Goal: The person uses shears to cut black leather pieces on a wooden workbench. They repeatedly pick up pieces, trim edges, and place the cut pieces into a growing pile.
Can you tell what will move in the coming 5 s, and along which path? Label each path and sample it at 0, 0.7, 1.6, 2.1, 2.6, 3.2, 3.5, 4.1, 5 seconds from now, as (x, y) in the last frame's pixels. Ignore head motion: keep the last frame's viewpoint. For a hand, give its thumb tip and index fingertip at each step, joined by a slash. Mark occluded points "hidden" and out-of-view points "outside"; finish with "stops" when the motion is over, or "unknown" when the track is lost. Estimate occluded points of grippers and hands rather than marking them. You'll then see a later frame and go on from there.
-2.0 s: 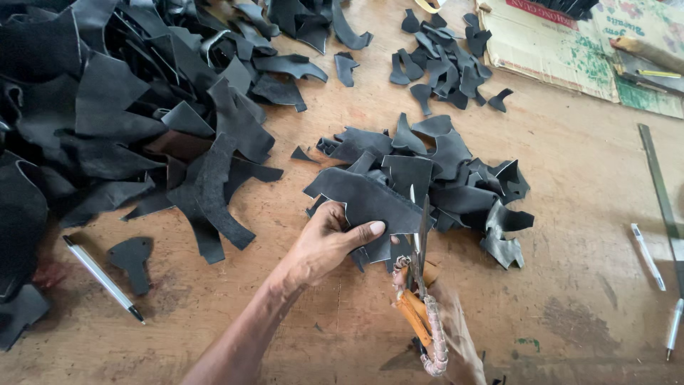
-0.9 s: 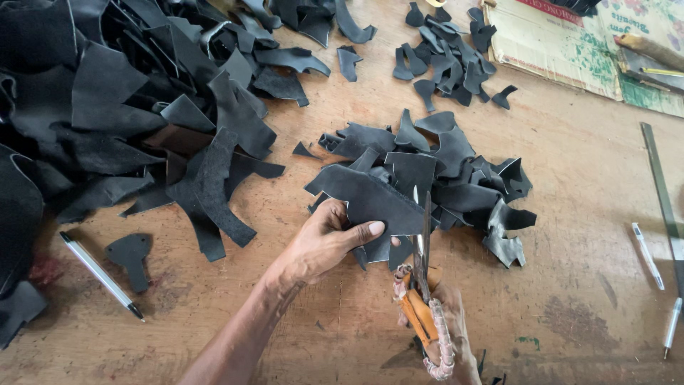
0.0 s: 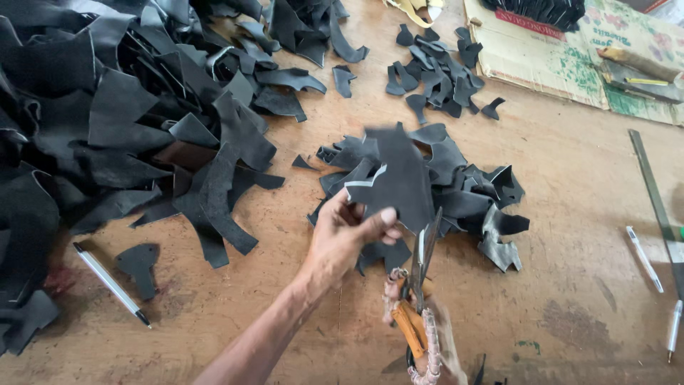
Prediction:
shears with orange wrapped handles: (417, 291) (414, 290) (418, 286) (422, 288) (424, 288) (428, 290) (429, 291) (427, 290) (435, 289)
black leather piece with jagged white edge: (400, 180) (412, 190) (414, 194) (416, 192) (421, 191) (426, 194) (427, 194) (436, 206) (444, 208)
left hand: (387, 212)/(385, 201) (394, 217)/(394, 203) (393, 217)/(393, 200) (395, 216)/(395, 204) (395, 207)/(399, 198) (399, 210)/(400, 207) (399, 212)/(399, 207) (404, 227)/(400, 226) (408, 228)/(414, 224)
right hand: (411, 292)/(393, 286) (403, 299)/(397, 296) (408, 302)/(416, 309) (413, 306)/(409, 301) (416, 301)/(412, 308) (418, 303)/(410, 304) (425, 304)/(415, 303) (420, 298)/(409, 298) (425, 301)/(423, 311)

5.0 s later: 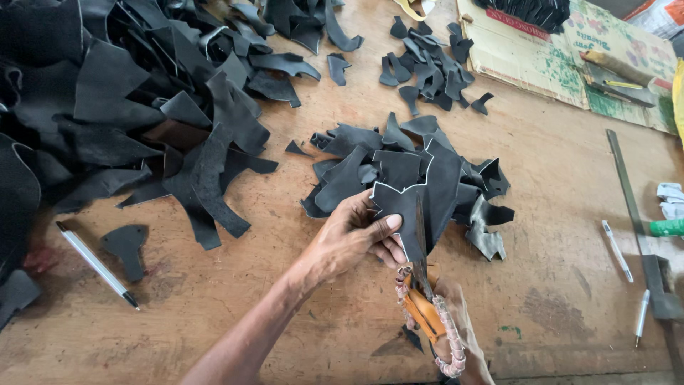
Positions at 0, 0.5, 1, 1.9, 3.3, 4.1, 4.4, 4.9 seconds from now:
shears with orange wrapped handles: (422, 278) (423, 281) (421, 281) (411, 280) (404, 279) (416, 274) (418, 269) (423, 271)
black leather piece with jagged white edge: (434, 197) (431, 196) (428, 197) (419, 197) (429, 211) (441, 243) (444, 245) (447, 245)
small bell-shaped black leather cutout: hidden hidden hidden hidden (386, 196) (403, 204) stops
left hand: (398, 216)/(404, 213) (398, 218)/(402, 220) (394, 220)/(395, 228) (395, 216)/(397, 218) (383, 210)/(388, 208) (397, 213)/(396, 221) stops
right hand: (413, 289)/(410, 299) (428, 288)/(403, 295) (419, 287)/(398, 295) (410, 277)/(395, 277) (406, 282)/(390, 279) (399, 275)/(396, 272) (403, 277)/(398, 273) (411, 284)/(404, 286)

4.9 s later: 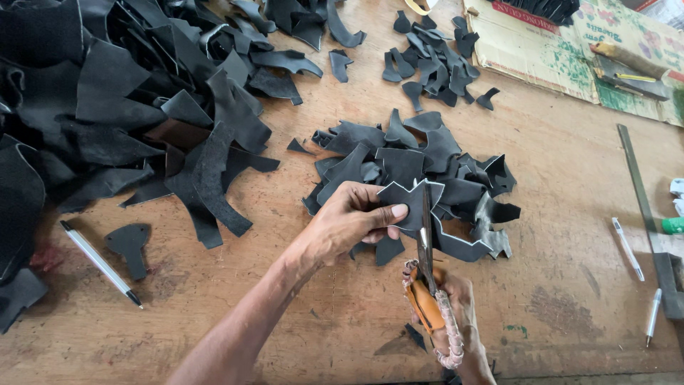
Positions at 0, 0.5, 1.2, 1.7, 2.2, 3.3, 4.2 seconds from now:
shears with orange wrapped handles: (427, 269) (424, 278) (421, 263) (422, 265) (418, 275) (411, 268) (415, 268)
black leather piece with jagged white edge: (451, 244) (444, 258) (446, 249) (444, 254) (432, 253) (392, 242) (391, 242)
left hand: (405, 209)/(401, 223) (404, 222)/(405, 224) (404, 205)/(410, 208) (404, 206)/(409, 206) (402, 211)/(402, 221) (394, 209)/(397, 215) (397, 204)/(397, 218)
right hand: (416, 282)/(409, 284) (418, 290)/(406, 286) (413, 260)/(398, 259) (417, 279)/(406, 276) (404, 294)/(400, 292) (400, 283)/(392, 272) (402, 270)/(394, 272)

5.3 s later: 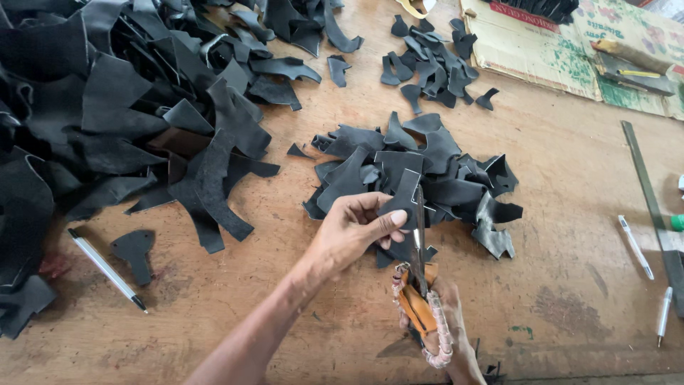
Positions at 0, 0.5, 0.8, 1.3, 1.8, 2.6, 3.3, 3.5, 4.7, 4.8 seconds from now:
small bell-shaped black leather cutout: (402, 206) (408, 208) (408, 208) (409, 212) (409, 220) (413, 234) (420, 230) (421, 228) (414, 241) (412, 242)
right hand: (419, 283)/(403, 281) (411, 271)/(399, 270) (417, 273)/(404, 271) (425, 287)/(412, 285) (429, 303)/(435, 295) (427, 277)/(411, 276) (445, 288)/(410, 279) (434, 278)/(409, 279) (436, 292)/(404, 292) (414, 297)/(401, 294)

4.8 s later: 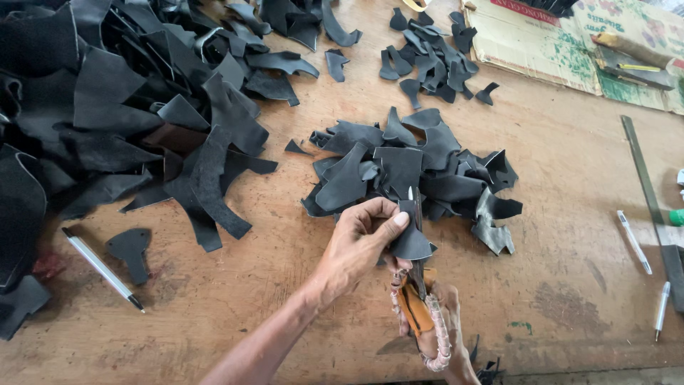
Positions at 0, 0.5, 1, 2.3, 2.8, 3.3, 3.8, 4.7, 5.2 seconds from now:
shears with orange wrapped handles: (419, 281) (411, 292) (400, 293) (428, 284) (457, 265) (431, 268) (427, 264) (439, 265) (444, 260)
black leather piece with jagged white edge: hidden (424, 252) (416, 253) (375, 255) (375, 255) (375, 255) (383, 281) (382, 300) (341, 51)
small bell-shaped black leather cutout: (411, 238) (407, 259) (390, 254) hidden hidden (441, 346) stops
left hand: (405, 216)/(408, 223) (402, 238)/(399, 248) (364, 228)/(381, 248) (347, 254)/(355, 236) (407, 366)/(420, 351) (356, 256)/(337, 214) (365, 271)/(357, 210) (379, 287)/(387, 267) (326, 207)/(317, 195)
right hand: (414, 294)/(400, 290) (412, 290)/(393, 293) (407, 294)/(385, 306) (429, 298)/(406, 289) (443, 274)/(439, 267) (426, 270)/(424, 275) (420, 270)/(421, 272) (429, 286)/(431, 282) (436, 282)/(436, 277)

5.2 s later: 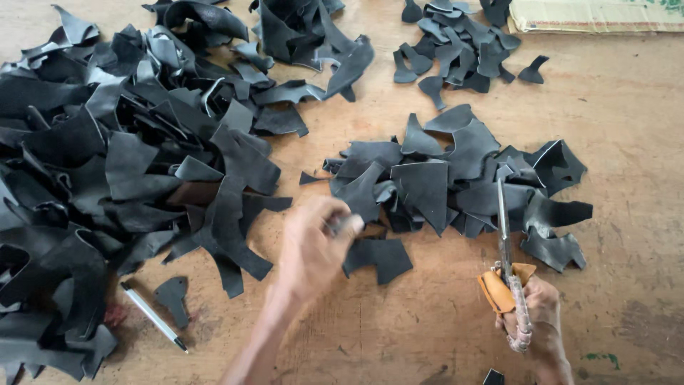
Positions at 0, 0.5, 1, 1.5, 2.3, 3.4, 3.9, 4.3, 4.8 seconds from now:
shears with orange wrapped handles: (507, 267) (482, 308) (418, 336) (434, 319) (435, 304) (443, 296) (446, 299) (437, 319) (434, 305)
notched black leather piece: (379, 258) (359, 238) (360, 205) (358, 208) (348, 235) (359, 247) (367, 254) (368, 220) (384, 205)
left hand: (356, 228)/(346, 216) (364, 257)/(362, 247) (349, 215)/(355, 213) (350, 224)/(352, 221) (402, 242)/(393, 231) (406, 255)/(404, 246) (419, 271)/(411, 263) (401, 257)/(386, 251) (393, 252)/(384, 213)
right hand: (498, 293)/(499, 287) (491, 329)/(466, 310) (434, 346)/(412, 333) (438, 324)/(422, 316) (444, 312)/(420, 306) (429, 309)/(426, 310) (441, 307)/(427, 305) (446, 338)/(420, 327) (423, 323)/(425, 321)

